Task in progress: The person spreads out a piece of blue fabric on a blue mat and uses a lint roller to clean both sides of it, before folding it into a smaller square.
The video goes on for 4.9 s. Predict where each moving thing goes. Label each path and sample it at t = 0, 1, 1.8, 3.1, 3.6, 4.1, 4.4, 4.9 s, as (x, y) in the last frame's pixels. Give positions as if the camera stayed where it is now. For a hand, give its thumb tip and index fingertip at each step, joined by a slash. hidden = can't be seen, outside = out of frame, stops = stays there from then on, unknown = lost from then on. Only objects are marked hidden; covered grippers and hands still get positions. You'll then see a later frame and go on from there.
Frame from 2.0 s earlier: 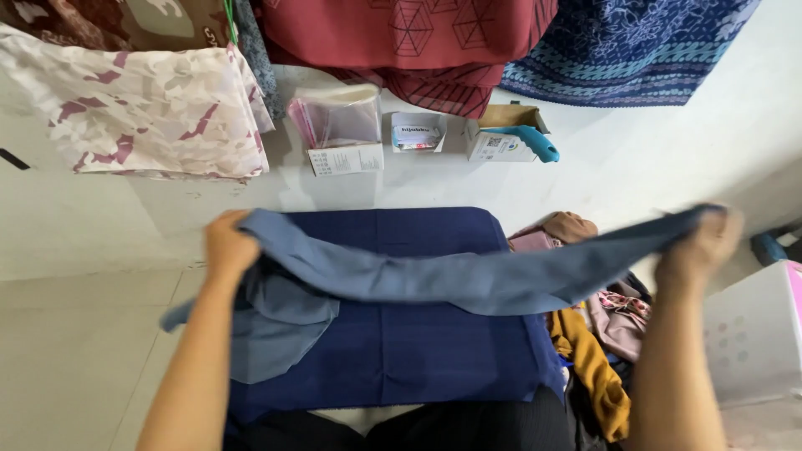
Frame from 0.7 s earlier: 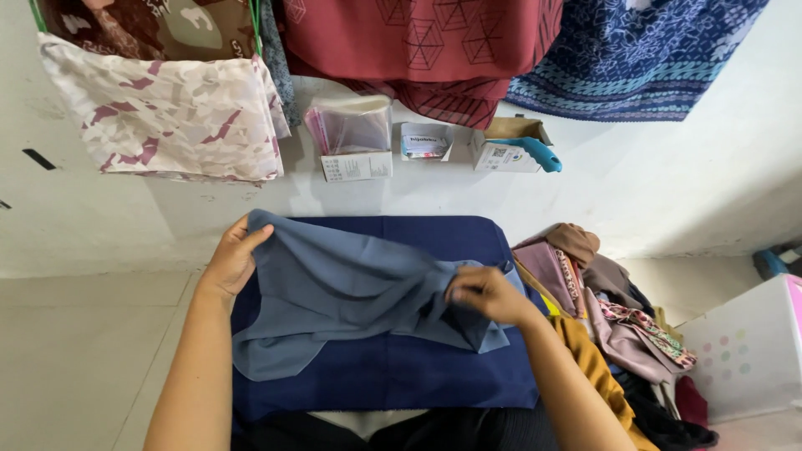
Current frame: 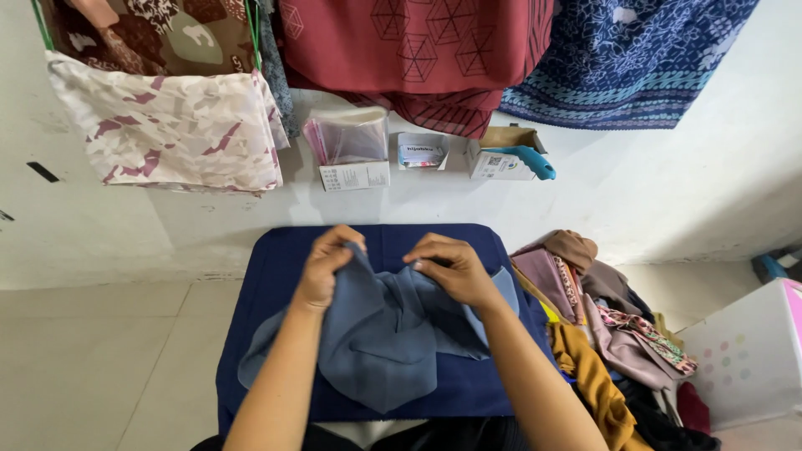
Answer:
grey-blue fabric: (382, 323) (391, 325) (388, 287) (418, 279) (404, 297) (413, 267) (412, 239) (419, 210)
left hand: (353, 250)/(360, 247) (388, 253)/(389, 234) (392, 292)/(376, 279) (319, 297)/(287, 297) (315, 273)/(303, 273) (255, 231)/(236, 234) (224, 144)/(218, 130) (31, 19)/(41, 31)
right hand: (412, 264)/(405, 263) (391, 257)/(383, 248) (472, 190)/(477, 183) (612, 202)/(619, 201) (602, 213)/(605, 211) (631, 194)/(637, 191) (655, 149)/(663, 148) (790, 96)/outside

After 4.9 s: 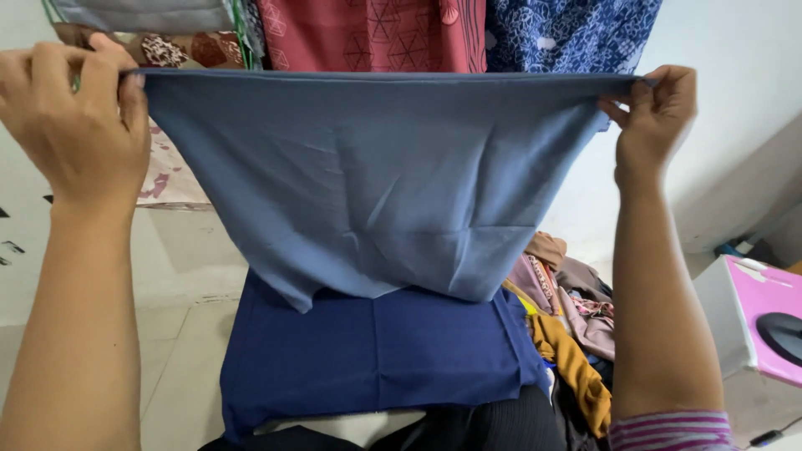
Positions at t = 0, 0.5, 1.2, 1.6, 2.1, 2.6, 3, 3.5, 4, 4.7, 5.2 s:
grey-blue fabric: (382, 182) (370, 211) (367, 165) (372, 176) (385, 222) (386, 257) (387, 364) (387, 350) (389, 349) (382, 350) (380, 347)
left hand: (120, 59)/(121, 67) (145, 111)/(141, 105) (35, 16)/(37, 13) (28, 17)/(21, 10) (153, 73)/(152, 65) (131, 292)/(136, 295) (164, 409)/(167, 406) (246, 317)/(245, 313) (226, 320)/(202, 327) (262, 414)/(235, 426) (233, 405)/(226, 392)
right hand: (641, 86)/(650, 82) (602, 106)/(610, 101) (667, 27)/(680, 23) (682, 15)/(697, 9) (603, 83)/(608, 80) (639, 246)/(642, 260) (612, 355)/(609, 351) (499, 271)/(505, 266) (495, 275)/(506, 273) (511, 359)/(513, 332) (521, 354)/(515, 323)

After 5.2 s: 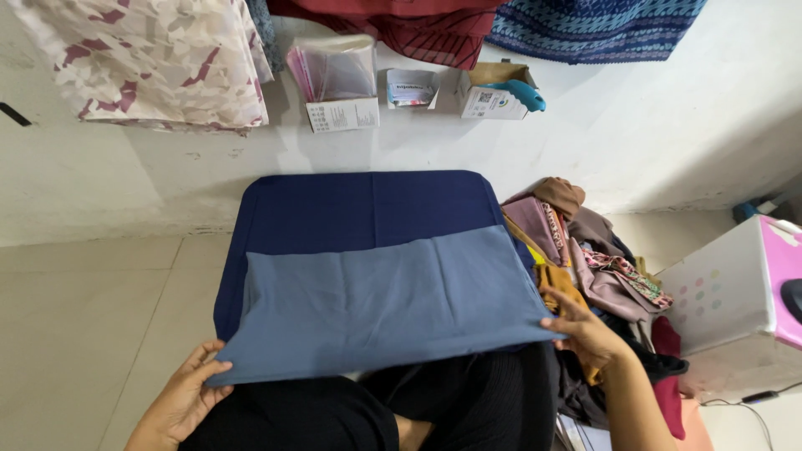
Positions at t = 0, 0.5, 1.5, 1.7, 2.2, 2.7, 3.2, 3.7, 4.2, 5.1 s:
grey-blue fabric: (391, 307) (383, 224) (380, 241) (380, 250) stops
blue-handled lint roller: (511, 88) (511, 88) (511, 88) (511, 88) (511, 88) (511, 88) (518, 62) (408, 248) (418, 267) (433, 269)
left hand: (232, 364)/(224, 349) (231, 187)/(237, 179) (243, 284)/(245, 273) (244, 299)/(247, 291) (347, 232)/(342, 213) (293, 224)/(276, 203) (302, 237)/(291, 215) (299, 266)/(295, 249) stops
right hand: (546, 325)/(540, 289) (547, 164)/(540, 162) (520, 271)/(515, 271) (523, 284)/(519, 284) (401, 241)/(398, 220) (563, 142)/(546, 151) (548, 79)/(551, 68) (428, 243)/(433, 237) (433, 250)/(452, 258) (458, 257)/(468, 258)

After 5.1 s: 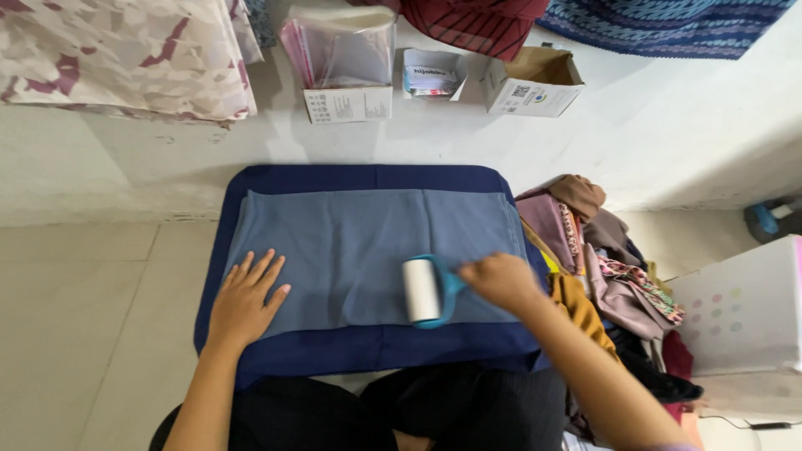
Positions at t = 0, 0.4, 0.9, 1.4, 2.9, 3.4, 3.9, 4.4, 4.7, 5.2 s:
blue-handled lint roller: (441, 287) (544, 281) (285, 301) (338, 296) (297, 250) (255, 251) (321, 245) (236, 235) (273, 210) (448, 215)
left hand: (287, 288)/(283, 260) (288, 288)/(283, 260) (221, 291)/(212, 266) (214, 325)/(212, 334) (176, 315)/(173, 315) (277, 299)/(204, 278) (277, 293)/(199, 281) (240, 257)/(183, 241) (267, 259)/(231, 234) (263, 248)/(230, 237)
right hand: (470, 277)/(481, 278) (575, 256)/(591, 283) (301, 305)/(315, 286) (354, 304)/(370, 289) (316, 256)/(336, 253) (263, 258)/(291, 254) (332, 251)/(355, 250) (246, 243)/(269, 238) (285, 218)/(305, 216) (459, 226)/(468, 218)

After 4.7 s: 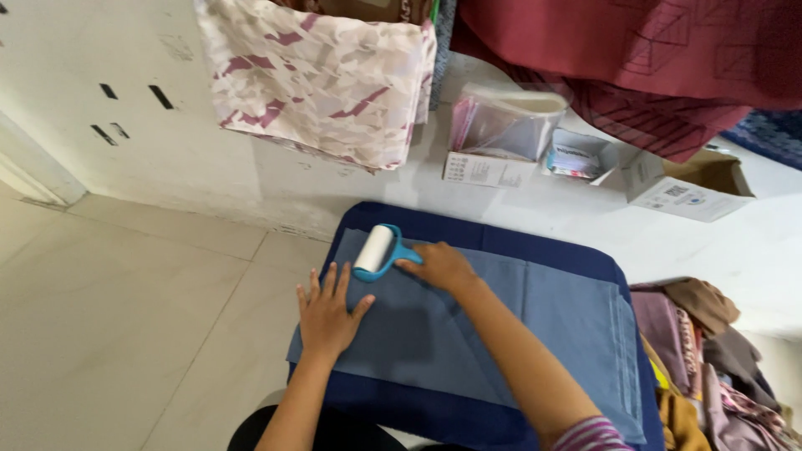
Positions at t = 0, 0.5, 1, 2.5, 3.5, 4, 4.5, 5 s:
grey-blue fabric: (470, 323) (470, 323) (470, 323) (470, 323) (470, 323) (481, 322) (488, 331) (473, 371)
blue-handled lint roller: (388, 252) (559, 297) (517, 304) (524, 367) (553, 245) (565, 246) stops
left hand: (374, 298)/(347, 265) (370, 285)/(342, 266) (403, 272)/(392, 252) (375, 312)/(368, 284) (360, 240)/(350, 227) (359, 251)/(358, 246) (358, 347)/(370, 348) (324, 432)/(333, 430)
right hand: (398, 263)/(414, 264) (570, 312)/(579, 305) (539, 297)/(552, 300) (542, 358)/(560, 375) (573, 262)/(572, 243) (609, 294)/(612, 271) (549, 311)/(529, 271) outside

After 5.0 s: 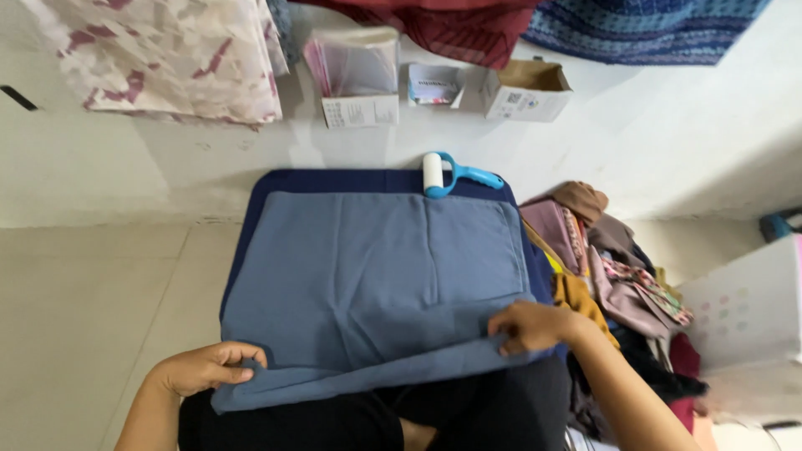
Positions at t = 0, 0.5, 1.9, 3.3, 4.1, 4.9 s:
grey-blue fabric: (378, 288) (385, 307) (383, 308) (391, 286) (404, 154) (389, 263)
left hand: (256, 372)/(268, 371) (232, 313)/(217, 317) (385, 348)/(382, 344) (191, 212)/(188, 212) (209, 127)/(197, 127) (237, 326)/(242, 324)
right hand: (505, 355)/(492, 339) (523, 298)/(540, 310) (525, 266)/(526, 268) (566, 216)/(571, 201) (608, 141)/(604, 146) (535, 323)/(540, 326)

